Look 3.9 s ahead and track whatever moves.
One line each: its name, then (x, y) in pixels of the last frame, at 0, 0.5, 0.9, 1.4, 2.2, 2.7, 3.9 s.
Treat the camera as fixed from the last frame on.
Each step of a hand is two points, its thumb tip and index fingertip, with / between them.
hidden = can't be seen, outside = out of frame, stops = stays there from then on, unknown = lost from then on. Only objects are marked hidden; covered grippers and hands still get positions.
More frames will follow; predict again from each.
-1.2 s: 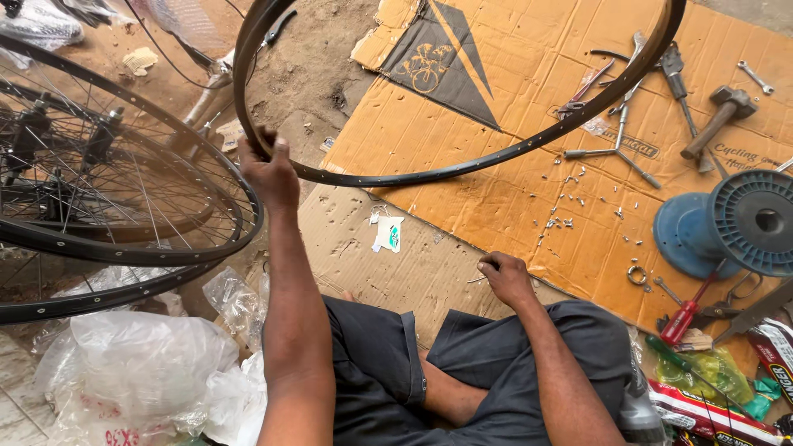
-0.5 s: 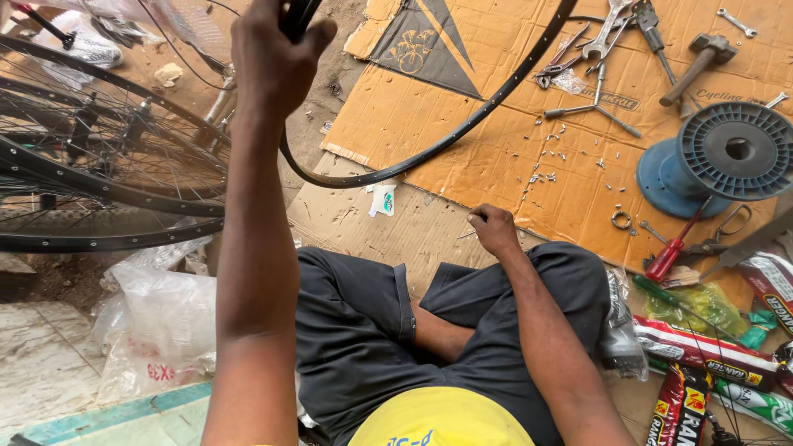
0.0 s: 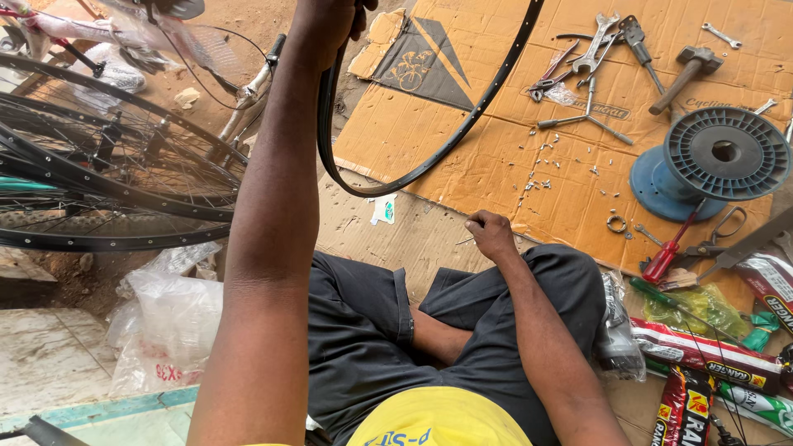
black bicycle rim without spokes: (428, 62) (398, 112) (406, 120) (436, 118) (418, 119) (427, 109) (428, 123)
left hand: outside/(367, 6) (372, 30)/(389, 48) (391, 77)/(415, 83) (443, 141)/(454, 152) (417, 43)/(432, 58) (415, 67)/(438, 82) (408, 91)/(438, 104)
right hand: (467, 224)/(469, 223) (421, 237)/(424, 206) (406, 260)/(411, 246) (417, 265)/(428, 259) (435, 260)/(446, 238) (423, 260)/(430, 258) (436, 283)/(436, 276)

